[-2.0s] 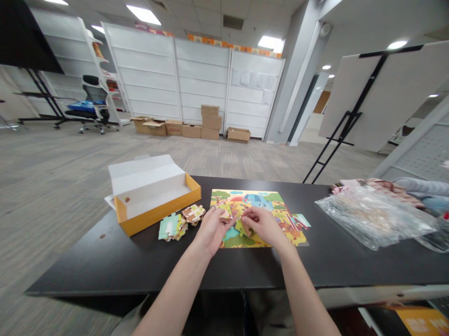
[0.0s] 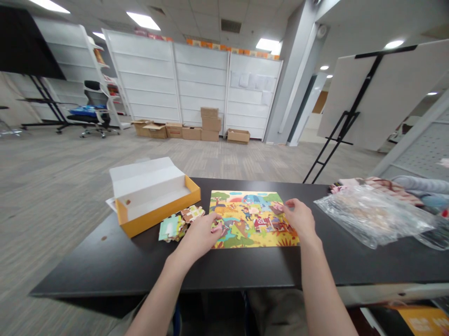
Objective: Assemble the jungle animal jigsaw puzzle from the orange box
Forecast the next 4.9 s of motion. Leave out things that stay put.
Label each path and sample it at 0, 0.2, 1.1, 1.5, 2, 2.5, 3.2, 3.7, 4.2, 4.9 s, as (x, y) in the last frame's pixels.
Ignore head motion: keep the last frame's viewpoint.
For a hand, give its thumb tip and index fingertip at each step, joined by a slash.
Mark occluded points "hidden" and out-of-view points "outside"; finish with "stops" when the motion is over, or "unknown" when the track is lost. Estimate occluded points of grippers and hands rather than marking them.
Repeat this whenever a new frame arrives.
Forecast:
stack of brown and pink puzzle pieces: (192, 214) (192, 214) (201, 204) (233, 213) (228, 202) (211, 198) (223, 203) (220, 205) (226, 206) (226, 206)
left hand: (219, 227)/(223, 222) (219, 226)/(219, 220) (201, 211)/(199, 199) (230, 223)/(235, 204) (237, 207)/(234, 195) (222, 198)/(217, 190) (230, 202)/(226, 201) (234, 203)/(230, 203) (236, 208)/(233, 204) (234, 205)/(230, 203)
right hand: (284, 206)/(285, 205) (284, 204)/(285, 204) (277, 201)/(278, 199) (233, 213)/(237, 208) (236, 199)/(235, 199) (239, 198)/(243, 203) (240, 207)/(241, 207) (254, 208)/(253, 208) (241, 197)/(243, 195) (237, 200)/(239, 197)

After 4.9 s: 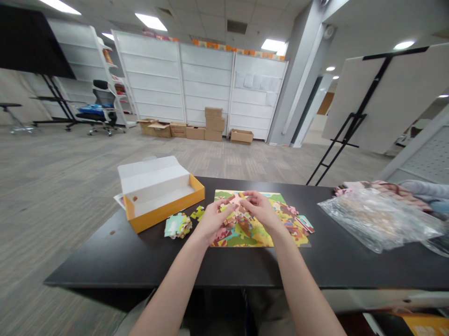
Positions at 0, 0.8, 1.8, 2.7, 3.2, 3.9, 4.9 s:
stack of brown and pink puzzle pieces: (232, 205) (222, 199) (235, 209) (230, 208) (225, 201) hidden hidden
left hand: (239, 204)/(234, 202) (227, 200)/(224, 191) (243, 212)/(238, 204) (241, 209)/(237, 205) (231, 206)/(229, 196) (219, 203)/(214, 199) (242, 214)/(239, 205)
right hand: (241, 200)/(243, 197) (228, 216)/(225, 216) (244, 202)/(243, 202) (253, 203)/(253, 200) (265, 229)/(261, 227) (268, 229)/(264, 227) (237, 212)/(241, 209)

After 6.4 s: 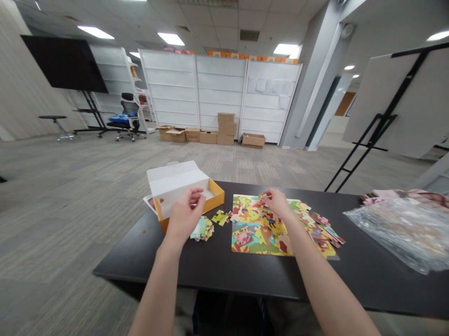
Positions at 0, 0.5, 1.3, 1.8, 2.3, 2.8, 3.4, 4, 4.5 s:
stack of green and yellow puzzle pieces: (203, 229) (203, 229) (208, 230) (215, 223) (254, 223) (262, 213) (252, 202) (229, 199) (226, 203)
light blue puzzle piece: (199, 228) hidden hidden (209, 223) (235, 214) (261, 205) (259, 190) (284, 196) (283, 199)
left hand: (206, 197)/(204, 193) (211, 237)/(205, 218) (203, 239)/(204, 219) (211, 234)/(215, 216) (248, 237)/(259, 213) (260, 207)/(255, 199) (254, 196)/(251, 191) (227, 194)/(225, 190) (226, 197)/(226, 192)
right hand: (264, 198)/(263, 195) (265, 191)/(264, 190) (278, 203)/(274, 203) (269, 207)/(266, 209) (245, 224)/(246, 215) (258, 205)/(257, 204) (258, 191)/(259, 190) (284, 193)/(286, 196) (283, 196)/(285, 199)

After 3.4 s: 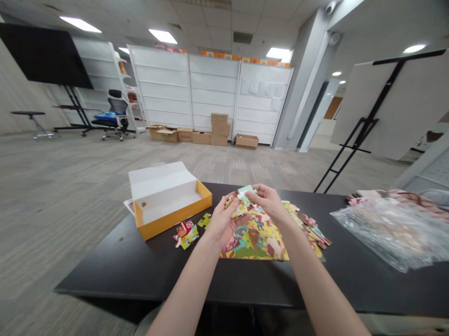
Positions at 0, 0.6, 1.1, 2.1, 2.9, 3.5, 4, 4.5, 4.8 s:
stack of green and yellow puzzle pieces: (237, 206) (210, 205) (194, 212) (211, 216) (240, 234) (270, 219) (286, 217) (267, 211) (257, 212)
light blue puzzle piece: (246, 193) (273, 198) (272, 201) hidden hidden hidden hidden hidden hidden
left hand: (241, 199)/(238, 194) (213, 197)/(211, 193) (212, 201)/(212, 196) (224, 201)/(223, 197) (240, 213)/(237, 204) (248, 208)/(246, 200) (259, 217)/(256, 199) (265, 217)/(256, 205) (261, 220)/(253, 204)
right hand: (244, 194)/(247, 192) (273, 195)/(275, 198) (273, 198)/(274, 201) (288, 207)/(288, 207) (294, 235)/(291, 230) (315, 242)/(311, 237) (286, 216)/(282, 212) (259, 227)/(257, 210) (258, 220)/(259, 209)

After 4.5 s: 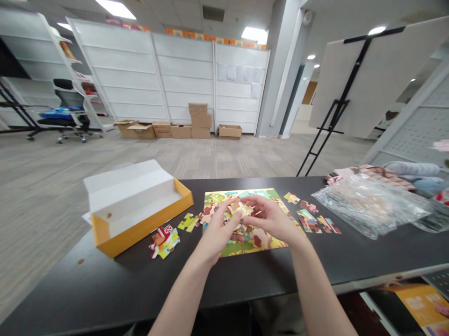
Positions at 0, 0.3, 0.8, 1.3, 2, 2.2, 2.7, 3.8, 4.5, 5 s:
stack of green and yellow puzzle pieces: (239, 211) (235, 210) (238, 215) (227, 218) (223, 218) (225, 218) (229, 218) (220, 212) (230, 218) (199, 205)
yellow-green and brown puzzle piece: hidden hidden (249, 201) (283, 188) (298, 199) (289, 193) (281, 198) stops
left hand: (247, 211)/(239, 198) (244, 215)/(235, 198) (248, 218)/(240, 204) (238, 212)/(231, 201) (235, 213)/(229, 202) (236, 214)/(230, 203) (241, 213)/(234, 202) (230, 209)/(222, 201) (243, 226)/(238, 209) (209, 203)/(200, 194)
right hand: (242, 221)/(240, 203) (241, 215)/(241, 203) (247, 203)/(250, 195) (286, 189)/(289, 187) (299, 198)/(300, 198) (293, 193)/(290, 192) (281, 198)/(277, 196) (255, 214)/(257, 214) (236, 212)/(238, 205) (240, 209)/(243, 206)

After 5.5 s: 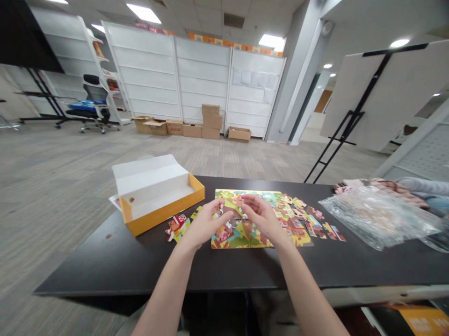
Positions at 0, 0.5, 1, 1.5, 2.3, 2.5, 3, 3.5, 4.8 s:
stack of green and yellow puzzle pieces: (228, 209) (200, 200) (223, 212) (210, 222) hidden hidden hidden hidden hidden
yellow and teal puzzle piece: hidden hidden hidden (206, 231) (197, 250) stops
left hand: (235, 213)/(234, 208) (208, 193)/(201, 189) (235, 218)/(231, 213) (217, 228)/(218, 225) (204, 227)/(203, 221) (219, 223)/(217, 212) (211, 230)/(210, 235) (197, 223)/(200, 221) (185, 225)/(185, 219)
right hand: (241, 205)/(240, 200) (234, 213)/(234, 209) (234, 208)/(232, 204) (248, 202)/(248, 204) (240, 209)/(241, 211) (235, 214)/(236, 214) (247, 210)/(246, 207) (244, 214)/(242, 213) (246, 214)/(245, 214)

